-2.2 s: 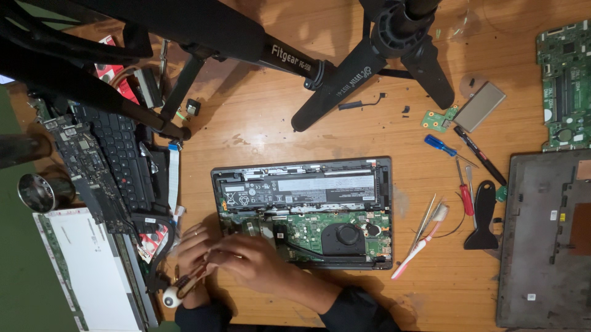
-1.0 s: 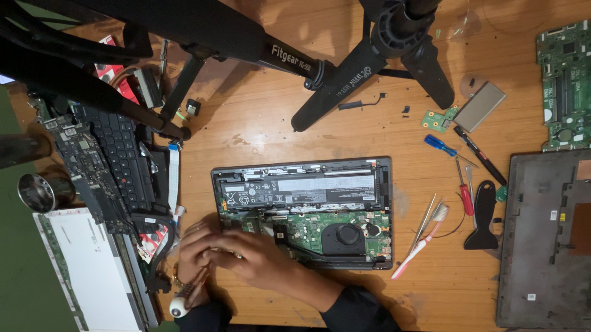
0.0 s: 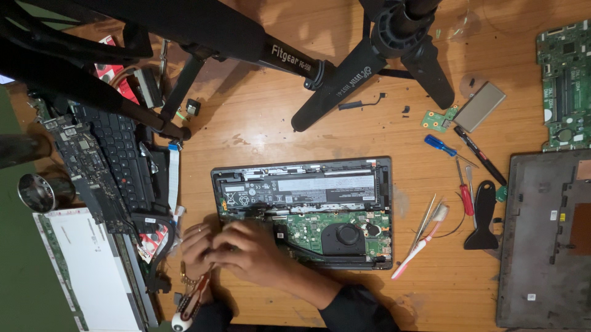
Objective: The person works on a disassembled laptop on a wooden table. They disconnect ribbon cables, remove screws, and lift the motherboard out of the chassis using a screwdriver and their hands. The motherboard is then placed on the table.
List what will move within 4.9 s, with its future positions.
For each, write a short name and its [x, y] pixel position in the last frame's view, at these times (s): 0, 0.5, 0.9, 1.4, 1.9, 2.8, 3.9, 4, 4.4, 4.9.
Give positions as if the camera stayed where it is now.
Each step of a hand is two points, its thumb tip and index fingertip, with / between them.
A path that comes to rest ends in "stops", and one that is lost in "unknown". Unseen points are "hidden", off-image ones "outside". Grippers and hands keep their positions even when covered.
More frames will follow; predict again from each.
stars-and-stripes screwdriver: [196, 295] [258, 274] [281, 253] [244, 260] [213, 260] [185, 232] [176, 244] [172, 241] [176, 242] [197, 256]
left hand: [219, 254]/[215, 237] [192, 235]/[191, 231] [200, 224]/[199, 218] [225, 222]/[208, 198] [226, 225]/[211, 199] [222, 218]/[215, 205] [219, 214]/[211, 207] [215, 215]/[211, 209] [218, 210]/[209, 204] [214, 205]/[209, 201]
right hand: [213, 262]/[210, 262] [231, 248]/[230, 245] [247, 245]/[249, 239] [230, 234]/[232, 235] [218, 236]/[220, 235] [206, 210]/[204, 217] [202, 221]/[198, 222] [203, 226]/[200, 221] [206, 218]/[198, 220] [213, 224]/[210, 226]

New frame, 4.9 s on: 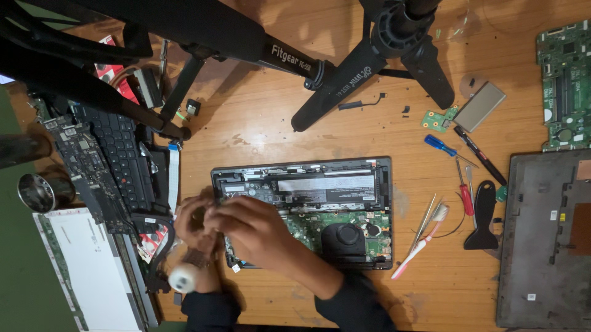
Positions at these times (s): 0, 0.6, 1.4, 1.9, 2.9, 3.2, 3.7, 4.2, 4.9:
stars-and-stripes screwdriver: [199, 254] [466, 299] [450, 231] stops
green laptop motherboard with foil backing: [309, 237] [309, 237] [309, 237] [308, 238] [294, 254] [291, 241] [292, 245] [292, 248] [299, 242]
left hand: [215, 204]/[210, 200] [218, 202]/[215, 195] [221, 203]/[217, 196] [222, 205]/[218, 197] [216, 234]/[213, 230] [219, 236]/[213, 224] [217, 239]/[212, 225] [219, 234]/[209, 219] [249, 251]/[188, 215]
right hand: [214, 223]/[211, 225] [423, 275]/[429, 262] [380, 273]/[384, 231] [359, 267]/[358, 226] [383, 287]/[383, 230] [389, 254]/[384, 231] [386, 239]/[381, 232] [366, 250]/[369, 237] [380, 246]/[380, 238]

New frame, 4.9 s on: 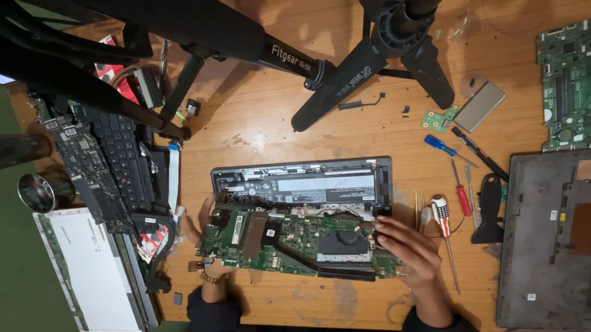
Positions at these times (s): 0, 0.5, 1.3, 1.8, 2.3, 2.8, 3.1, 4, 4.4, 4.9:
green laptop motherboard with foil backing: [297, 243] [297, 249] [300, 243] [301, 228] [302, 238] [301, 251] [301, 250] [309, 268] [323, 233] [316, 219]
left hand: [248, 251]/[187, 216] [235, 250]/[197, 285] [276, 257]/[237, 224] [267, 190]/[268, 172] [268, 191]/[261, 185] [260, 208]/[267, 176] [259, 206]/[267, 180] [238, 282]/[251, 273] [256, 246]/[242, 207] [253, 229]/[233, 196]
right hand: [379, 247]/[379, 238] [376, 254]/[382, 240] [377, 259]/[372, 250] [388, 245]/[378, 240] [407, 238]/[397, 224] [400, 228]/[392, 207] [398, 229]/[394, 206] [419, 251]/[407, 228] [427, 245]/[422, 222] [397, 217]/[412, 205]

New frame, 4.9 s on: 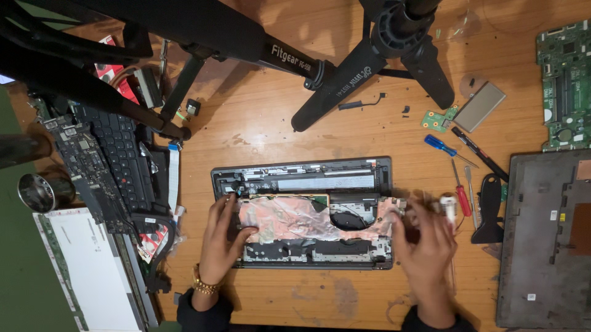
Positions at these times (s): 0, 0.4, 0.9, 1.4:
left hand: [254, 228]/[233, 196] [262, 236]/[272, 216] [300, 251]/[294, 225] [299, 251]/[294, 226]
right hand: [397, 217]/[412, 204] [320, 222]/[335, 204] [306, 234]/[308, 226] [308, 236]/[307, 225]

